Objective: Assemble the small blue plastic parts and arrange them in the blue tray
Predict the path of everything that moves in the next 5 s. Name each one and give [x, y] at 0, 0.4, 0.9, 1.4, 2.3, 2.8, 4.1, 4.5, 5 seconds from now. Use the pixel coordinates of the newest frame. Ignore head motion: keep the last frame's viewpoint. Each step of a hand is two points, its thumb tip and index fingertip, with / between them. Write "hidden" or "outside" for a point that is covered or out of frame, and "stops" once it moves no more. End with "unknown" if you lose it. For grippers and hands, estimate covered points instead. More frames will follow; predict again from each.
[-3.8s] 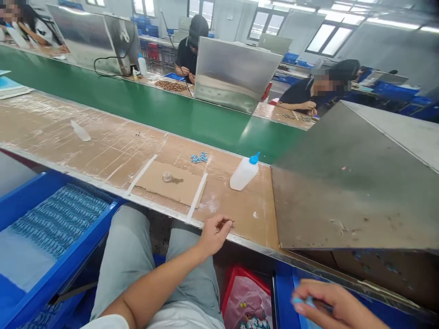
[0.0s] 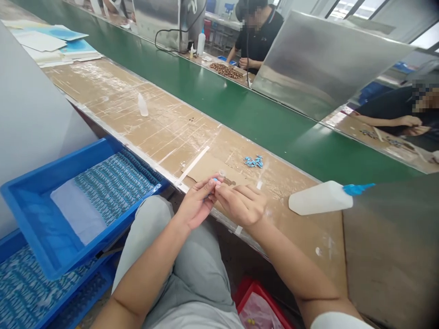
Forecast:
handful of blue plastic discs: [215, 182] [195, 183] [186, 183] [187, 184] [188, 183] [188, 184] hidden hidden hidden
round blue plastic base: hidden [201, 172] [193, 171] [195, 172] [195, 170] [197, 172] [203, 175] [205, 175] [208, 179]
small blue plastic figure: hidden hidden hidden hidden [239, 152] [239, 162] [226, 171] [228, 169] [218, 176]
left hand: [215, 182]/[217, 177] [200, 174]/[200, 168] [191, 172]/[193, 167] [192, 173]/[194, 168] [192, 171]/[194, 167] [195, 175]/[197, 169] [202, 177]/[203, 172] [204, 178]/[204, 173] [207, 181]/[207, 177]
right hand: [218, 194]/[217, 188] [251, 156]/[251, 155] [243, 159]/[249, 160] unknown

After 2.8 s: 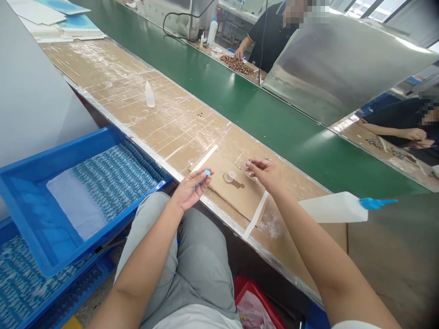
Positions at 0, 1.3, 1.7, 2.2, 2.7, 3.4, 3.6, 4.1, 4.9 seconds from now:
round blue plastic base: [207, 172] [214, 176] [216, 176] [220, 181] [220, 183] [219, 184] [219, 185] [219, 195] [219, 205]
small blue plastic figure: [249, 164] [236, 172] [239, 171] [232, 179] [229, 181] [226, 182] [225, 183] [226, 190] [226, 198]
left hand: [206, 175]/[207, 169] [213, 178]/[213, 173] [215, 179]/[215, 174] [219, 183]/[219, 179] [219, 185]/[219, 181] [219, 187]/[218, 182] [220, 188]/[219, 183] [220, 197]/[215, 193] [218, 207]/[215, 201]
right hand: [247, 163]/[248, 161] [238, 175]/[236, 172] [241, 173]/[242, 169] [234, 184]/[238, 177] [229, 187]/[234, 179] [226, 189]/[231, 181] [225, 190]/[229, 182] [224, 194]/[228, 186] [222, 203]/[226, 191]

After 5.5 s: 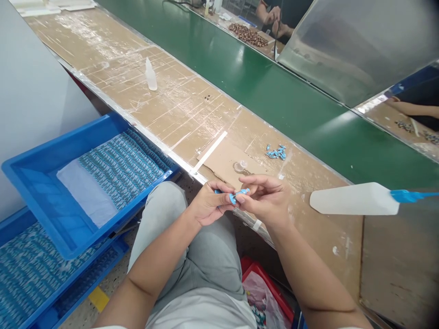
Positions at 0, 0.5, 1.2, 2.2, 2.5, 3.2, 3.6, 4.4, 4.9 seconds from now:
handful of blue plastic discs: [218, 192] [214, 193] [215, 194] [220, 190] [215, 195] hidden hidden hidden [171, 175]
round blue plastic base: [233, 199] [233, 200] [234, 195] [234, 192] [238, 199] [240, 209] [238, 206] [232, 181] [207, 138]
small blue plastic figure: [243, 192] [244, 194] [243, 188] [243, 183] [246, 185] [243, 194] [245, 194] [243, 180] [212, 133]
left hand: [232, 197]/[229, 192] [233, 199]/[228, 193] [232, 194]/[231, 192] [234, 191]/[229, 187] [241, 205]/[230, 195] [232, 209]/[236, 209] [233, 207]/[228, 200] [230, 203]/[239, 181] [165, 159]/[173, 149]
right hand: [236, 197]/[241, 182] [234, 198]/[243, 189] [239, 193]/[244, 181] [235, 191]/[239, 179] [239, 194]/[241, 181] [241, 207]/[239, 189] [242, 202]/[241, 186] [238, 183]/[246, 176] [211, 136]/[215, 131]

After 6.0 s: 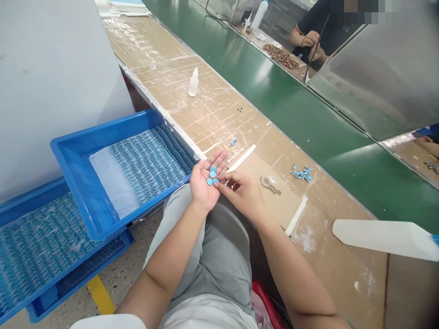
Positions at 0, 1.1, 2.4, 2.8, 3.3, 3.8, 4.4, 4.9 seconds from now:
round blue plastic base: [216, 181] [257, 180] [249, 173] [251, 174] stops
left hand: [205, 159]/[221, 151] [256, 179]/[257, 176] [248, 174]/[248, 169] [251, 176]/[251, 170] [253, 178]/[252, 171] stops
right hand: [217, 184]/[216, 179] [261, 190]/[261, 180] [290, 161]/[288, 162] [287, 176]/[285, 175] [284, 181]/[280, 180] [281, 178]/[280, 177] [289, 178]/[289, 174] [282, 180]/[281, 177]

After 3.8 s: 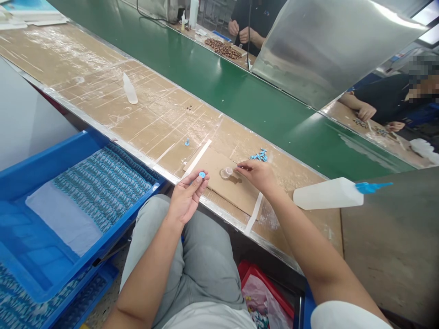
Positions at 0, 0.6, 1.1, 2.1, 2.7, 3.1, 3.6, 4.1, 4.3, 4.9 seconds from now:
round blue plastic base: [202, 175] [202, 174] [202, 175] [213, 182] [211, 183] [210, 186] [211, 202] [214, 214] [215, 208] [218, 206]
small blue plastic figure: [236, 167] [238, 166] [232, 169] [222, 181] [219, 181] [218, 184] [218, 196] [221, 205] [223, 199] [225, 197]
left hand: [202, 178]/[202, 171] [203, 178]/[201, 172] [202, 179]/[201, 172] [211, 186]/[213, 179] [211, 185]/[212, 179] [212, 189]/[211, 182] [213, 204]/[208, 198] [218, 220]/[209, 209] [215, 209]/[210, 204] [218, 206]/[213, 200]
right hand: [237, 168]/[237, 167] [240, 167]/[241, 163] [234, 171]/[234, 167] [223, 187]/[228, 180] [220, 187]/[224, 180] [218, 190]/[222, 182] [217, 202]/[221, 191] [215, 215]/[220, 201] [216, 208]/[220, 190] [219, 202]/[223, 189]

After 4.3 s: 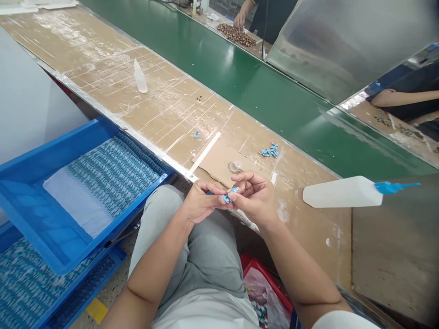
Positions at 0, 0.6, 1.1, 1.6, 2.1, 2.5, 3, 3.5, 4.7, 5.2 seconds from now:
handful of blue plastic discs: [210, 194] [213, 193] [215, 189] [215, 193] [214, 195] [214, 196] [213, 197] hidden [174, 175] [188, 179]
round blue plastic base: [226, 198] [228, 197] [226, 191] [229, 196] [228, 186] [227, 184] [223, 180] [220, 181] [195, 143] [195, 143]
small blue plastic figure: [234, 190] [235, 189] [236, 187] [237, 188] [237, 179] [235, 177] [232, 175] [230, 175] [196, 140] [196, 140]
left hand: [226, 200]/[220, 195] [228, 197]/[223, 191] [227, 193]/[222, 188] [228, 196]/[224, 193] [225, 186]/[225, 187] [225, 185]/[224, 186] [224, 180]/[225, 185] [222, 181]/[221, 180] [166, 160]/[180, 151] [185, 162]/[198, 156]
right hand: [227, 198]/[231, 181] [230, 193]/[234, 181] [232, 194]/[240, 180] [231, 192]/[237, 183] [229, 182]/[237, 173] [228, 180]/[231, 174] [226, 178]/[227, 173] [224, 179]/[227, 166] [196, 150]/[198, 141] [193, 174]/[194, 164]

